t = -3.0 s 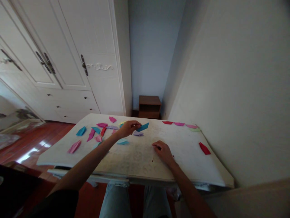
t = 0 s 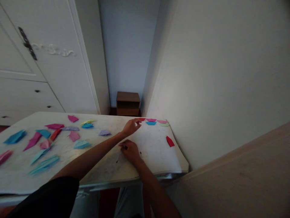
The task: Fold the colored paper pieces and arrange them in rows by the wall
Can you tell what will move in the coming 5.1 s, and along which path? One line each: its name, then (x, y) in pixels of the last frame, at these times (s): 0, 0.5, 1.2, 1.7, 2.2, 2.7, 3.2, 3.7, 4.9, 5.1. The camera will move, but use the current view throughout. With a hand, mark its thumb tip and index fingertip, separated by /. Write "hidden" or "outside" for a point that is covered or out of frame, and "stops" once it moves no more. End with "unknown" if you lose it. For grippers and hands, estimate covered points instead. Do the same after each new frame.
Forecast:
yellow paper boat: (89, 122) (89, 122) (89, 122) (89, 122) (85, 124) (96, 124) (103, 122) (95, 148) (98, 150) (101, 147)
left hand: (140, 125)/(141, 123) (95, 154)/(97, 154) (85, 155)/(90, 154) (85, 154)/(90, 153) (87, 153)/(91, 152) (86, 152)/(90, 152) (86, 152)/(90, 151) (95, 152)/(97, 148) (96, 150)/(100, 156) (100, 151)/(104, 155)
right hand: (123, 148)/(117, 145) (122, 149)/(118, 149) (99, 122)/(95, 119) (92, 123)/(96, 123) (91, 124)/(89, 123) (98, 124)/(98, 123) (105, 122)/(104, 121) (105, 146)/(104, 144) (104, 152)/(108, 148) (110, 147)/(114, 148)

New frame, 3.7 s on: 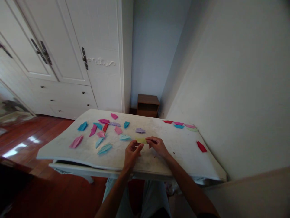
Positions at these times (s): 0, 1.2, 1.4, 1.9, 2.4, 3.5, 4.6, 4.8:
yellow paper boat: (141, 140) (147, 142) (150, 141) (168, 125) hidden (167, 124) stops
left hand: (142, 144)/(140, 141) (143, 143)/(144, 148) (146, 144)/(147, 148) (146, 145)/(148, 149) (147, 145)/(148, 149) (149, 145)/(150, 149) (137, 144)/(137, 148) (120, 131)/(122, 130)
right hand: (147, 141)/(145, 139) (148, 145)/(149, 143) (153, 142)/(154, 143) (170, 123)/(171, 125) unknown

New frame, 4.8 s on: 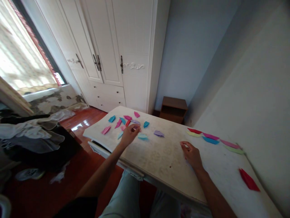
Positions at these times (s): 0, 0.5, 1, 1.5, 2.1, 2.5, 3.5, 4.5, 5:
lavender paper boat: (135, 122) (136, 122) (139, 117) (185, 128) hidden hidden (236, 156) stops
left hand: (139, 128)/(140, 128) (133, 122)/(136, 121) (135, 117)/(138, 118) (179, 128)/(177, 124) unknown
right hand: (181, 143)/(179, 144) (180, 145)/(178, 145) (179, 145)/(177, 145) (180, 147)/(177, 146) (180, 153)/(179, 154) (180, 156)/(179, 157) (178, 156)/(177, 151) (176, 158)/(175, 154) (181, 159)/(177, 152)

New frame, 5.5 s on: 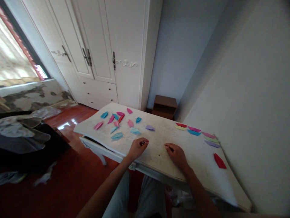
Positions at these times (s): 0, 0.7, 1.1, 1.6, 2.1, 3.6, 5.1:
wide light blue paper boat: (135, 131) (135, 131) (136, 133) (143, 134) (142, 134) (209, 153) (210, 157)
left hand: (148, 142)/(149, 143) (145, 149)/(148, 150) (145, 147)/(147, 149) (141, 139)/(144, 140) (140, 136)/(140, 139) (147, 142)/(145, 142) (143, 142)/(143, 143)
right hand: (167, 146)/(164, 146) (142, 135)/(141, 130) (139, 132)/(138, 133) (148, 137)/(147, 135) (148, 139)/(150, 134) (208, 159)/(206, 155) (184, 154)/(183, 154)

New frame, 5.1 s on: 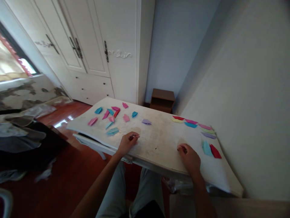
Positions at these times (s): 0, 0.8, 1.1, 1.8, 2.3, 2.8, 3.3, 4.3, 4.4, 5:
narrow light blue paper boat: (110, 125) (111, 124) (110, 128) (120, 124) (171, 119) (186, 129) (191, 130) (193, 129) stops
left hand: (139, 136)/(139, 137) (109, 125)/(110, 124) (107, 129)/(108, 127) (113, 125)/(113, 128) (165, 120)/(165, 119) (181, 126)/(182, 127) (190, 130)/(188, 126) (192, 128)/(192, 126) (192, 129)/(192, 128) (162, 138)/(165, 138)

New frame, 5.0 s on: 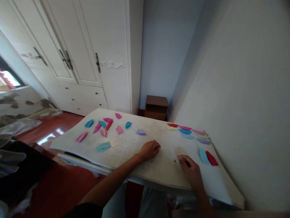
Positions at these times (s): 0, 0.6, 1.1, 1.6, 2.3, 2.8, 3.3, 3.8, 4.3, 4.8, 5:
red paper boat: (109, 125) (109, 125) (109, 125) (109, 127) (112, 129) (135, 137) (180, 137) (179, 134) (171, 133) stops
left hand: (157, 149)/(161, 149) (134, 146)/(137, 145) (133, 146)/(137, 145) (134, 146)/(136, 148) (133, 147)/(135, 149) (134, 147)/(137, 145) stops
right hand: (179, 157)/(177, 158) (149, 140)/(150, 140) (115, 126)/(113, 123) (109, 129)/(110, 131) (115, 129)/(115, 128) (137, 140)/(139, 138) (184, 137)/(183, 137) (183, 134)/(181, 134) (171, 137)/(169, 133) stops

